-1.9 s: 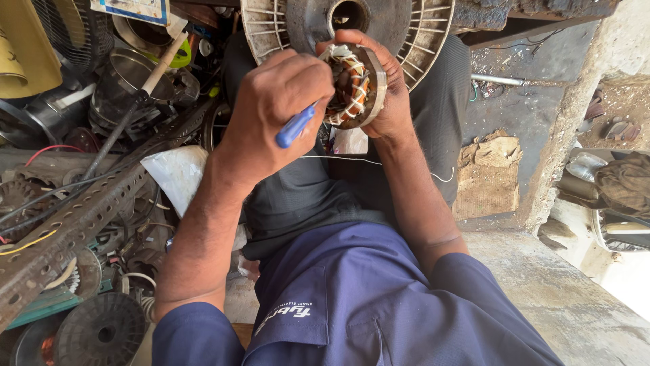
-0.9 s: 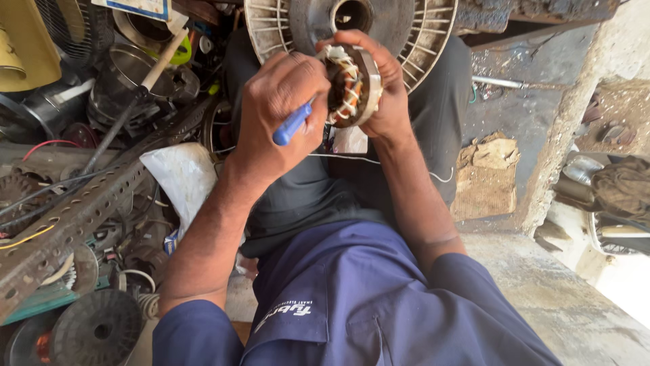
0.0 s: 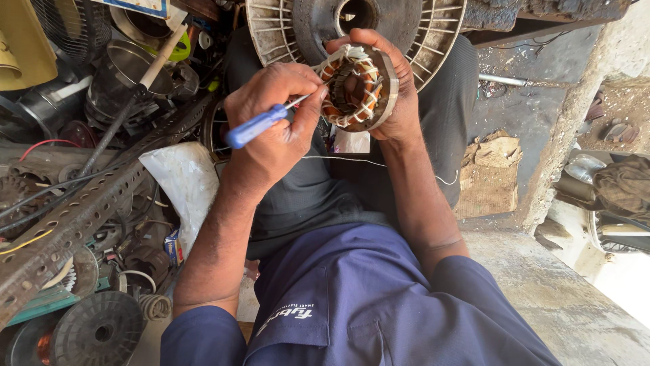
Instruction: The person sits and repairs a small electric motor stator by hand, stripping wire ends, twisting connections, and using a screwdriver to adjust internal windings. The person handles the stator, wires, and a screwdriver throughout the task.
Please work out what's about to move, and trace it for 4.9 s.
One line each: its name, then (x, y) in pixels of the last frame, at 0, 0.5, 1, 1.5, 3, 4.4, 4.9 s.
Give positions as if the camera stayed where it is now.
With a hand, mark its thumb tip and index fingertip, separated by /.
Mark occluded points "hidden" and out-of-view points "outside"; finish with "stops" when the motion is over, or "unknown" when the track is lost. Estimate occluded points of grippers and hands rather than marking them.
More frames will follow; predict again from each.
blue-handled screwdriver: (277, 113) (300, 131) (279, 106) (294, 98) (289, 126) (319, 134) (277, 128)
left hand: (322, 85)/(308, 84) (329, 93)/(323, 99) (329, 83)/(314, 84) (338, 79)/(330, 84) (327, 92)/(322, 87) (339, 87)/(339, 90) (324, 94)/(315, 89)
right hand: (353, 85)/(359, 35) (348, 99)/(355, 40) (350, 92)/(350, 41) (356, 95)/(358, 41) (357, 92)/(358, 35) (361, 91)/(361, 38) (359, 81)/(359, 36)

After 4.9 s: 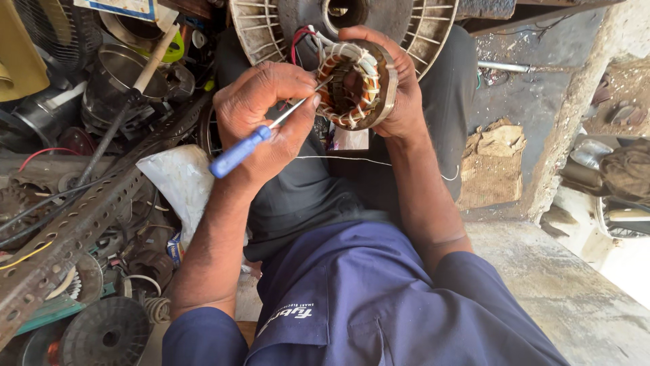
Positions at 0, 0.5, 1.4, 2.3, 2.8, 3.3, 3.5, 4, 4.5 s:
blue-handled screwdriver: (266, 131) (281, 129) (295, 122) (274, 100) (270, 148) (269, 130) (269, 129) (271, 129) (265, 123)
left hand: (312, 94)/(303, 90) (318, 93)/(317, 89) (326, 91)/(321, 91) (317, 85)/(312, 83) (312, 103)/(305, 96) (315, 99)/(306, 96) (308, 95)/(303, 93) (311, 94)/(303, 93) (320, 95)/(306, 96)
right hand: (350, 79)/(347, 33) (353, 81)/(348, 35) (346, 90)/(343, 41) (341, 88)/(338, 39) (347, 83)/(345, 35) (349, 89)/(348, 34) (347, 94)/(347, 38) (348, 82)/(344, 36) (349, 85)/(345, 37)

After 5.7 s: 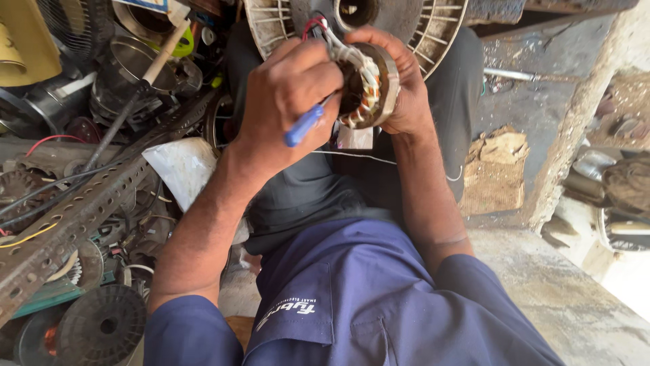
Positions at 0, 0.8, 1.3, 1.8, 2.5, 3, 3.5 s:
motor stator with copper windings and lead wires: (365, 86) (363, 87) (359, 89) (365, 85) (364, 86) (360, 85) (375, 78)
blue-handled screwdriver: (314, 115) (277, 123) (279, 118) (286, 91) (297, 98) (287, 108) (268, 103)
left hand: (340, 88)/(331, 92) (327, 96)/(319, 92) (324, 91)/(316, 91) (334, 83)/(328, 82) (335, 89)/(331, 86) (323, 86)/(326, 80) (335, 77)/(330, 71)
right hand: (353, 84)/(353, 37) (358, 84)/(355, 35) (352, 92)/(353, 39) (356, 89)/(357, 35) (353, 81)/(354, 39) (346, 86)/(352, 35) (371, 70)/(369, 21)

